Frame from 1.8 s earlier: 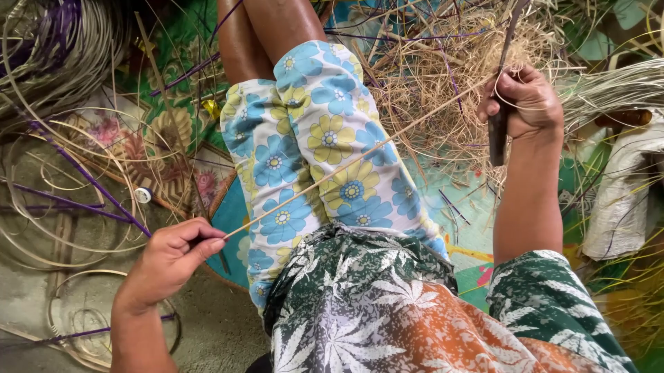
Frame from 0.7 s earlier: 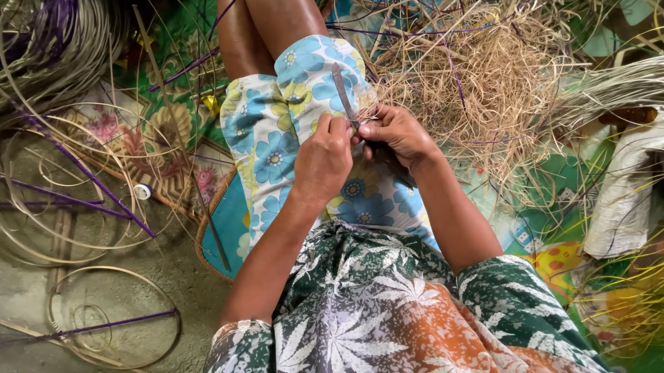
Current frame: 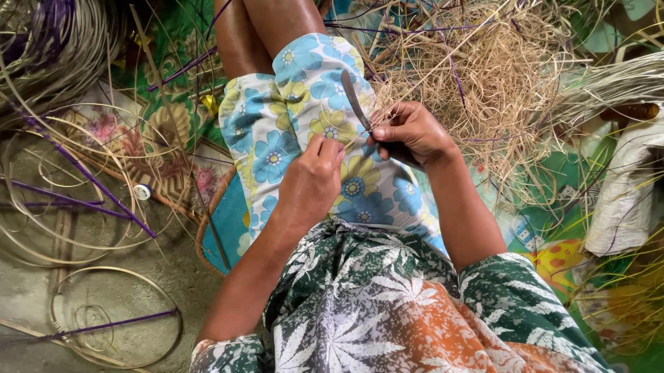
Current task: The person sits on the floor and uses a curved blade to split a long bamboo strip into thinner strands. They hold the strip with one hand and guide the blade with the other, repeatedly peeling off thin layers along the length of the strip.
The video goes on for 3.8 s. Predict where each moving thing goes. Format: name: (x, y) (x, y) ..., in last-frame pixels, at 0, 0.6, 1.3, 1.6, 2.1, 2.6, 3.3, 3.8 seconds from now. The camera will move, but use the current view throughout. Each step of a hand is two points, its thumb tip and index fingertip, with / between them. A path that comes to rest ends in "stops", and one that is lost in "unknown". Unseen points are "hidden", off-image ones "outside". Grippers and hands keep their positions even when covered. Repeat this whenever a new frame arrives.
curved knife with dark handle: (371, 131) (411, 107) (490, 75) (510, 72) (466, 97) (346, 156) (397, 124) (443, 96)
long thin bamboo strip: (441, 73) (420, 94) (379, 136) (355, 156) (330, 105) (435, 64) (418, 108) (398, 133)
left hand: (344, 154)/(339, 152) (318, 180)/(315, 182) (238, 237)/(243, 233) (211, 252)/(214, 251) (226, 178)/(233, 177) (335, 158)/(338, 160) (313, 197)/(315, 199) (288, 228)/(290, 232)
right hand: (374, 141)/(374, 129) (408, 111)/(413, 103) (484, 75)/(496, 65) (508, 66)/(517, 59) (463, 74)/(474, 67) (351, 166)/(351, 155) (404, 134)/(403, 121) (446, 105)/(439, 96)

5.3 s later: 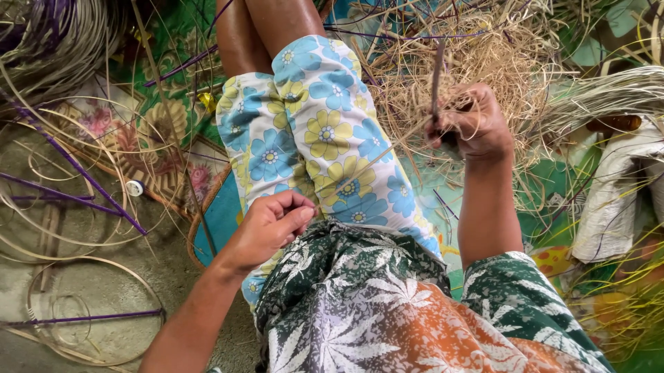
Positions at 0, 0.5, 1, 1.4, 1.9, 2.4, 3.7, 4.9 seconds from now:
curved knife with dark handle: (436, 112) (512, 92) (554, 137) (547, 134) (529, 110) (529, 108) (491, 138) (380, 134)
long thin bamboo strip: (410, 135) (360, 129) (315, 104) (325, 92) (335, 87) (348, 82) (336, 117) (393, 113)
left hand: (310, 210)/(314, 212) (266, 219)/(272, 217) (268, 197)/(270, 191) (274, 186)/(282, 183) (281, 183)/(290, 180) (288, 175)/(298, 169) (373, 85)/(372, 94) (361, 136)/(362, 140)
right hand: (441, 119)/(440, 113) (515, 63)/(524, 55) (493, 121)/(524, 69) (506, 115)/(515, 121) (525, 106)/(528, 58) (525, 109)/(515, 105) (492, 122)/(481, 124) (377, 135)/(375, 125)

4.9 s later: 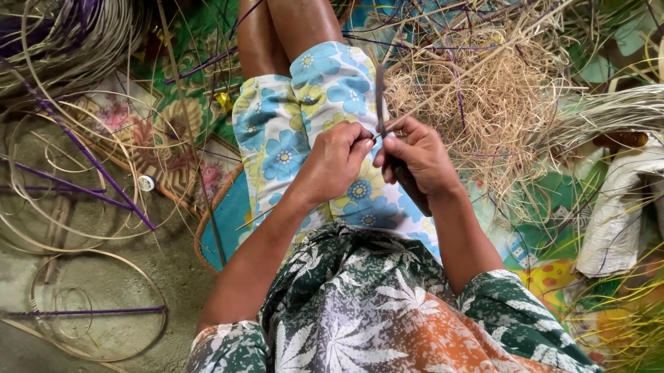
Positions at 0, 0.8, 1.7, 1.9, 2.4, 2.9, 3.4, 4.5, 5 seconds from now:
curved knife with dark handle: (386, 140) (399, 135) (443, 119) (466, 109) (399, 135) (365, 147) (387, 139) (462, 114) (349, 147)
long thin bamboo strip: (399, 120) (385, 138) (349, 173) (332, 183) (332, 148) (361, 146) (353, 163) (294, 170) (344, 148)
left hand: (368, 141)/(369, 146) (356, 160)/(358, 165) (301, 203)/(304, 208) (287, 211)/(289, 219) (310, 173)/(315, 175) (341, 165)/(339, 167) (329, 184)/(328, 186) (276, 186)/(279, 184) (353, 157)/(329, 158)
right hand: (383, 141)/(381, 132) (398, 140)/(397, 130) (443, 121)/(439, 113) (464, 106)/(461, 101) (396, 133)/(394, 121) (365, 154)/(364, 150) (390, 147)/(388, 140) (461, 91)/(459, 83) (350, 154)/(346, 145)

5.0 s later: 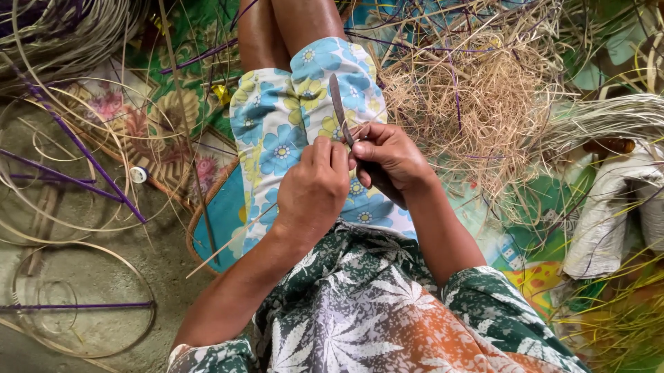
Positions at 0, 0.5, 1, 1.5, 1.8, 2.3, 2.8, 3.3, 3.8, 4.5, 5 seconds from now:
curved knife with dark handle: (352, 145) (377, 133) (403, 123) (464, 103) (458, 106) (498, 97) (390, 110) (459, 100) (468, 120) (435, 142) (478, 116)
long thin bamboo strip: (348, 145) (338, 161) (312, 186) (285, 210) (279, 220) (124, 196) (270, 133) (350, 148) (465, 92) (477, 111) (455, 140)
left hand: (357, 154)/(333, 154) (325, 166)/(323, 167) (299, 190)/(305, 187) (274, 213)/(276, 209) (262, 230)/(272, 225) (136, 189)/(128, 196) (340, 96)/(332, 100) (328, 122)/(358, 143) (362, 182)/(363, 181) (387, 182)/(384, 185) (348, 222)/(348, 225)
right hand: (353, 152)/(349, 143) (377, 136)/(378, 137) (405, 123)/(403, 124) (461, 101)/(466, 102) (455, 109)/(450, 105) (502, 79)/(497, 80) (389, 103)/(382, 89) (460, 93)/(450, 87) (462, 108)/(450, 87) (437, 155)/(432, 148) (475, 132)/(466, 125)

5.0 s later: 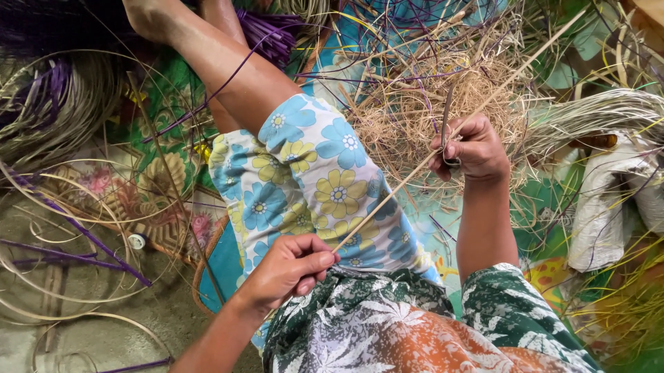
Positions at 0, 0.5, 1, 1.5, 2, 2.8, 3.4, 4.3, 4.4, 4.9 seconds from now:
curved knife with dark handle: (445, 135) (481, 111) (510, 98) (383, 149) (381, 150) (381, 150) (386, 144) (472, 112) (491, 104) (382, 150)
long thin bamboo strip: (425, 163) (396, 191) (382, 205) (395, 130) (409, 110) (382, 145) (369, 162) (326, 216) (317, 195) (409, 118)
left hand: (333, 259)/(333, 262) (306, 283)/(306, 290) (286, 299)/(286, 305) (356, 192)/(356, 194) (361, 180)/(358, 186) (323, 239)/(325, 242) (304, 271)/(306, 277) (259, 315)/(266, 315) (257, 294)/(264, 292) (369, 166)/(367, 169)
right hand: (445, 151)/(436, 145) (479, 118)/(471, 111) (512, 96)/(504, 87) (387, 160)/(379, 143) (382, 154)/(384, 156) (385, 153)/(380, 151) (388, 145)/(381, 141) (463, 85)/(478, 81) (490, 80)/(492, 87) (385, 161)/(381, 150)

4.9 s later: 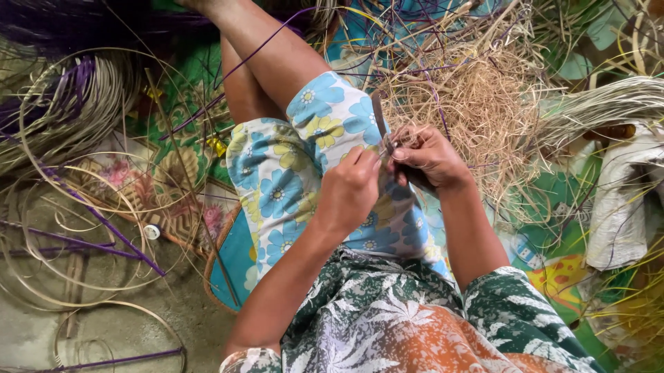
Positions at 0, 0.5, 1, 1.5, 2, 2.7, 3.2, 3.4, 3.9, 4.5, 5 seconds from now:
curved knife with dark handle: (389, 147) (389, 146) (391, 145) (391, 144) (392, 140) (467, 113) (412, 133) (415, 129) (403, 139) (386, 155) (400, 148)
long thin bamboo strip: (415, 114) (416, 119) (398, 135) (383, 155) (355, 181) (316, 195) (365, 184) (370, 176) (409, 129) (416, 123) (413, 140)
left hand: (375, 162)/(373, 165) (371, 166)/(371, 170) (340, 206)/(340, 208) (312, 244)/(312, 239) (279, 283)/(281, 274) (240, 305)/(250, 302) (278, 281)/(287, 284) (293, 269)/(305, 274) (351, 195)/(355, 197) (367, 182)/(370, 186) (361, 196)/(365, 204)
right hand: (392, 158)/(388, 147) (392, 152)/(392, 147) (394, 150)/(395, 145) (394, 148)/(398, 148) (394, 143)/(392, 140) (458, 106)/(461, 108) (415, 140)/(407, 129) (416, 136)/(414, 131) (406, 145)/(401, 137) (390, 165)/(387, 159) (406, 157)/(400, 150)

